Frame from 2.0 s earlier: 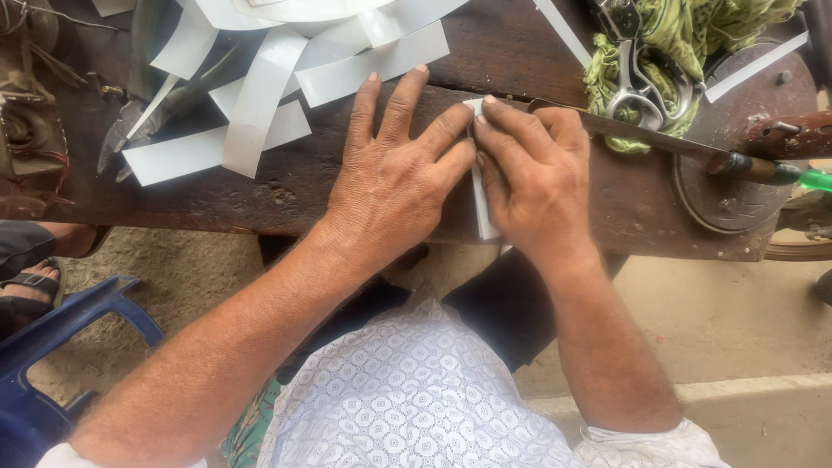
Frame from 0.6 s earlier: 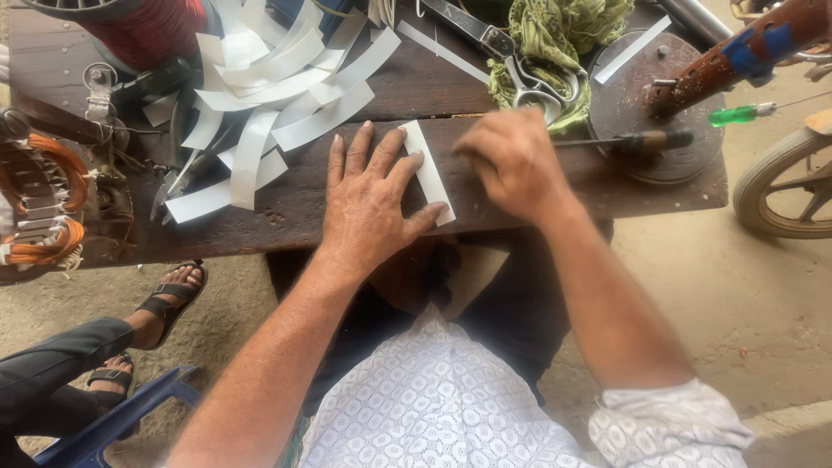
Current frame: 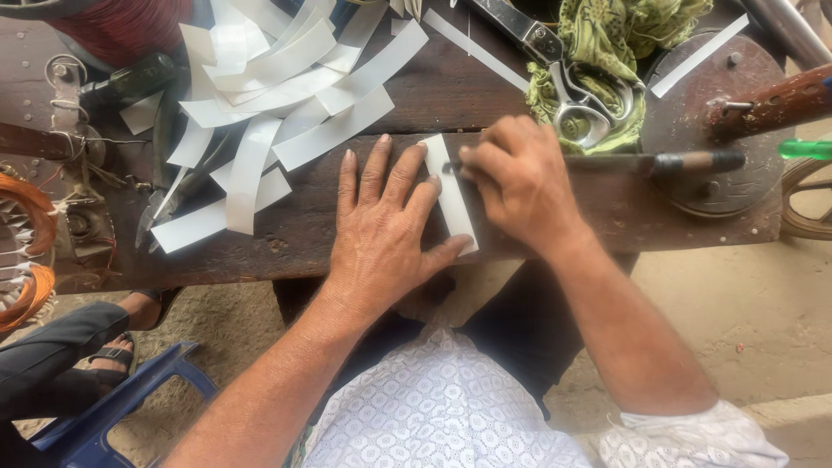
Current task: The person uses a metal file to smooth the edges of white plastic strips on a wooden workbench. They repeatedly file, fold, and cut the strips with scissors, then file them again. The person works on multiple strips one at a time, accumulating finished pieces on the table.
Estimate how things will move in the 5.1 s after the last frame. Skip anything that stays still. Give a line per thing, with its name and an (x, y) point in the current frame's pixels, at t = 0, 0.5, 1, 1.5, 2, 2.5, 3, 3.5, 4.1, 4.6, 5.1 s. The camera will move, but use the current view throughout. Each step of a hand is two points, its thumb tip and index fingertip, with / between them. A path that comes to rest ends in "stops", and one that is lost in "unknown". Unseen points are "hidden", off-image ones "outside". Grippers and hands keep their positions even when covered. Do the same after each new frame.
long metal file blade with dark handle: (598, 164) (613, 168) (628, 224) (636, 234) (633, 142) (643, 149) (645, 136) (664, 178) (574, 288) (581, 268) (578, 282)
white plastic strip: (450, 195) (453, 209) (452, 208) (437, 204) (449, 240) (453, 235) (470, 242) (485, 237) (491, 244) (489, 251) (487, 251)
left hand: (467, 242)/(434, 184) (467, 254)/(432, 185) (456, 229)/(451, 187) (440, 227)/(453, 188) (428, 236)/(430, 239) (434, 237)/(435, 238) (462, 248)/(441, 237) (479, 250)/(454, 233) (478, 266)/(458, 240) (482, 266)/(457, 245) (478, 264)/(465, 239)
right hand: (462, 166)/(467, 157) (460, 127)/(470, 127) (495, 246)/(484, 249) (491, 236)/(494, 238) (616, 176)/(643, 149) (644, 187)/(670, 162) (689, 186)/(699, 168) (690, 222)/(695, 210) (603, 322)/(614, 293) (623, 293)/(621, 304) (621, 294)/(625, 308)

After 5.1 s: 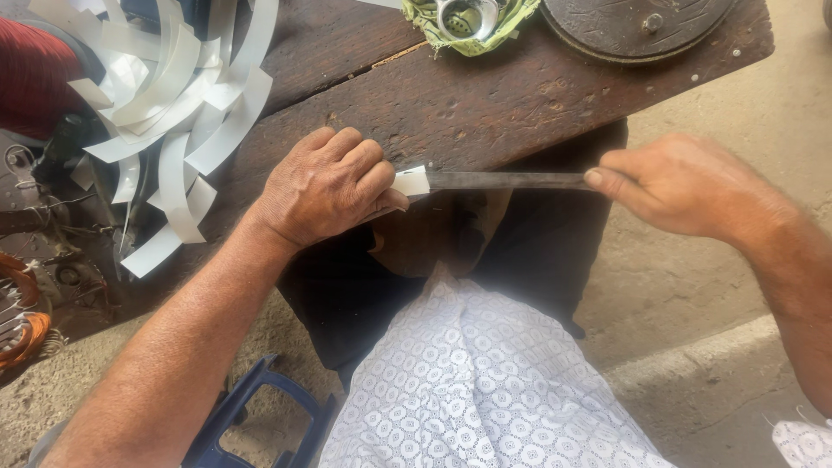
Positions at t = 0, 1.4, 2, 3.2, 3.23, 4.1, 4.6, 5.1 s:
long metal file blade with dark handle: (539, 181) (394, 311) (474, 243) (550, 175) (548, 176) (502, 182) (459, 180) (509, 178)
white plastic strip: (406, 182) (387, 178) (348, 110) (319, 118) stops
white plastic strip: hidden hidden (355, 173) (400, 172) (401, 172) (407, 186) (380, 187) (393, 181)
left hand: (404, 198)/(379, 179) (389, 220)/(409, 155) (346, 121)/(351, 90) (405, 190)/(389, 164) (405, 190)/(389, 165) (405, 196)/(416, 172) (407, 211)/(409, 152) (396, 185)/(416, 153)
right hand: (599, 177)/(622, 192) (432, 296)/(463, 288) (518, 255)/(538, 265) (597, 194)/(616, 207) (595, 195)/(617, 207) (546, 194)/(591, 193) (498, 173)/(539, 175) (561, 184)/(602, 191)

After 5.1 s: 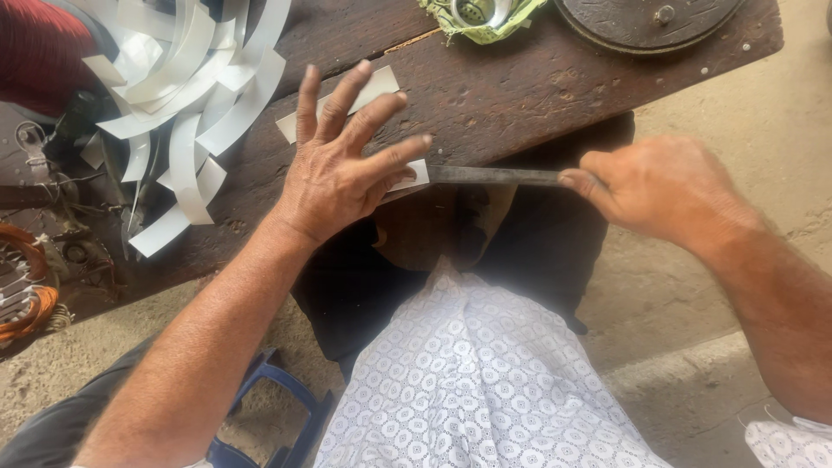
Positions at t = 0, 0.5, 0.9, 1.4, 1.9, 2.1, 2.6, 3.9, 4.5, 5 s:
long metal file blade with dark handle: (520, 177) (529, 184) (496, 195) (299, 402) (433, 275) (431, 283) (440, 279) (552, 175) (554, 178) (508, 189)
white plastic strip: (345, 104) (345, 104) (345, 104) (345, 104) (345, 104) (345, 104) (345, 104) (423, 177) (426, 188) (424, 190)
white plastic strip: (408, 175) (416, 186) (414, 187) (414, 181) (370, 186) (383, 196) (424, 201) (241, 142) stops
left hand: (411, 179)/(433, 147) (413, 196)/(428, 172) (410, 194)/(423, 174) (408, 202)/(425, 165) (350, 216)/(362, 198) (358, 212)/(358, 208) (404, 205)/(400, 214) (425, 189)/(408, 181) (411, 201)/(434, 176) (411, 192)/(430, 175)
right hand: (572, 184)/(611, 193) (578, 189)/(616, 195) (536, 210)/(579, 210) (341, 362)/(374, 352) (479, 273)/(500, 276) (475, 281)/(498, 286) (477, 281)/(493, 282) (601, 184)/(623, 203) (610, 178)/(648, 182) (556, 195)/(600, 188)

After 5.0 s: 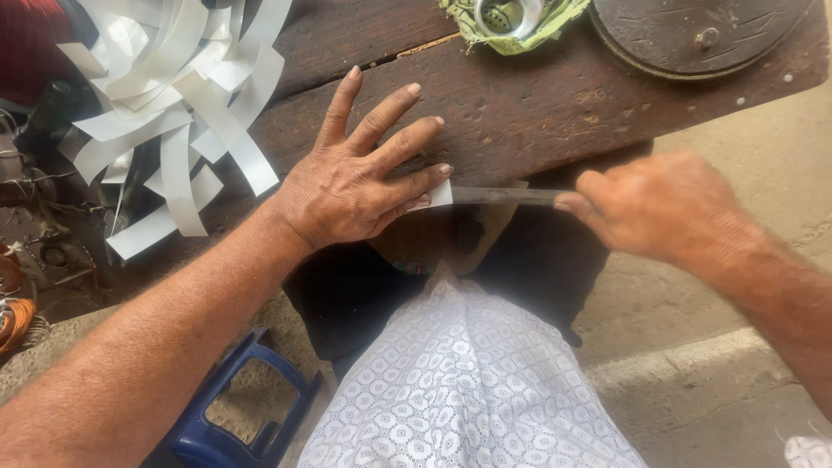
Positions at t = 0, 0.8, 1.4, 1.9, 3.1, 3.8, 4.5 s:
long metal file blade with dark handle: (520, 196) (563, 182) (524, 203) (313, 378) (441, 95) (457, 63) (456, 58)
white plastic strip: (434, 195) (430, 191) (436, 195) (437, 191) (449, 182) (421, 163) (386, 149)
left hand: (420, 197)/(441, 180) (420, 211)/(447, 184) (422, 201)/(440, 183) (426, 204)/(443, 179) (431, 211)/(434, 189) (394, 188)/(398, 179) (373, 185)/(373, 151)
right hand: (571, 208)/(616, 203) (626, 199)/(656, 201) (577, 216)/(627, 217) (358, 340)/(388, 340) (509, 141)/(507, 94) (519, 72)/(533, 54) (513, 69)/(528, 58)

